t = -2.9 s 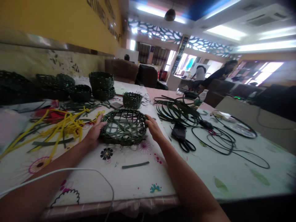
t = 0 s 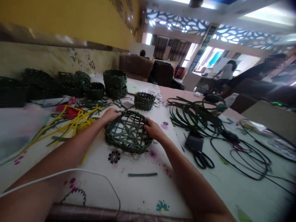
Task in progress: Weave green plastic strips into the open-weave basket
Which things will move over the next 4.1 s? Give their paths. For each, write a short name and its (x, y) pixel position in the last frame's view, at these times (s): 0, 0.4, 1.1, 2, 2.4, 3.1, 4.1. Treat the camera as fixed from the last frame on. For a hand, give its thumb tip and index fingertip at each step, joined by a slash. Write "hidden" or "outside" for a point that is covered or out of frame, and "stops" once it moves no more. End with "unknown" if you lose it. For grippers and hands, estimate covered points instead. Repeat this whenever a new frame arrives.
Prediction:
dark green open-weave basket: (129, 131) (130, 132) (128, 133) (128, 132) (123, 139) (132, 116) (136, 118)
left hand: (121, 114)/(120, 116) (115, 117)/(118, 118) (112, 129)/(110, 137) (116, 142)/(115, 140) (108, 147)/(104, 149) (117, 133)/(115, 118) (120, 140)/(116, 124)
right hand: (145, 127)/(143, 121) (149, 117)/(146, 120) (150, 126)/(148, 123) (148, 132)/(150, 133) (147, 138)/(152, 145) (149, 132)/(152, 131) (145, 138)/(151, 129)

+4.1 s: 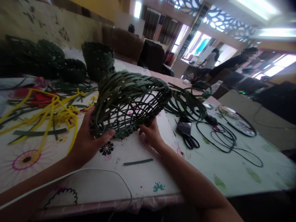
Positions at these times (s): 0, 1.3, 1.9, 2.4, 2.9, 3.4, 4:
left hand: (114, 130)/(106, 111) (109, 127)/(104, 113) (111, 127)/(107, 116) (113, 131)/(103, 115) (116, 137)/(103, 118) stops
right hand: (140, 125)/(146, 116) (136, 127)/(138, 125) (138, 126)/(139, 124) stops

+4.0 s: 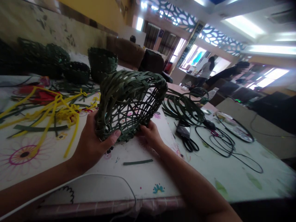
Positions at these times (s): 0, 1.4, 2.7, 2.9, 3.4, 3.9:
dark green open-weave basket: (131, 105) (132, 104) (133, 106) (134, 107) (127, 102) (124, 102)
left hand: (118, 131)/(107, 114) (118, 129)/(108, 117) (119, 132)/(109, 121) (119, 134)/(110, 121) (112, 122)/(104, 114) (111, 118)/(104, 113)

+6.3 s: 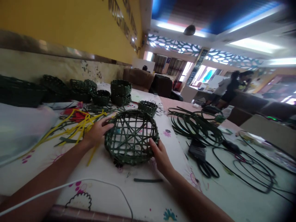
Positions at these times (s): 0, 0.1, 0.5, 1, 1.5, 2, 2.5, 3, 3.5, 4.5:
dark green open-weave basket: (132, 136) (131, 137) (126, 141) (123, 143) (120, 145) (128, 160) (130, 161) (141, 135) (137, 127) (148, 132)
left hand: (115, 124)/(114, 118) (114, 123)/(112, 118) (105, 118)/(106, 115) (106, 117)/(105, 111) (105, 121)/(106, 119) (115, 131)/(118, 126) (119, 132)/(119, 126) (118, 132)/(115, 126) (114, 129)/(110, 126) (129, 115)/(126, 110)

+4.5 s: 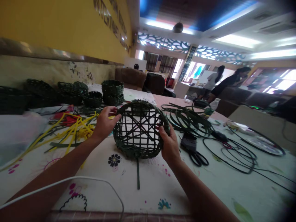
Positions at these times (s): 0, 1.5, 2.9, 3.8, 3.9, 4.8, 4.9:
dark green open-weave basket: (140, 129) (126, 128) (126, 130) stops
left hand: (120, 115)/(117, 110) (105, 111)/(103, 112) (104, 112)/(101, 116) (102, 114)/(99, 114) (104, 114)/(101, 111) (102, 115)/(101, 113) (101, 116)/(100, 113)
right hand: (161, 126)/(161, 119) (143, 120)/(143, 107) (143, 124)/(144, 111) (139, 131)/(140, 113) (139, 131)/(140, 113) (141, 126)/(141, 111) (141, 124)/(141, 110)

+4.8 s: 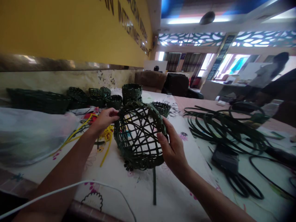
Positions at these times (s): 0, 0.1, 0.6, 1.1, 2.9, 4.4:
dark green open-weave basket: (141, 135) (141, 134) (156, 140) (156, 140) (156, 140) (149, 130)
left hand: (121, 117)/(119, 115) (119, 118)/(119, 116) (129, 125)/(128, 124) (130, 125)/(130, 123) (133, 122)/(136, 121) (131, 117)/(131, 116)
right hand: (159, 132)/(159, 115) (159, 130)/(160, 114) (140, 132)/(137, 136) (139, 125)/(137, 123) unknown

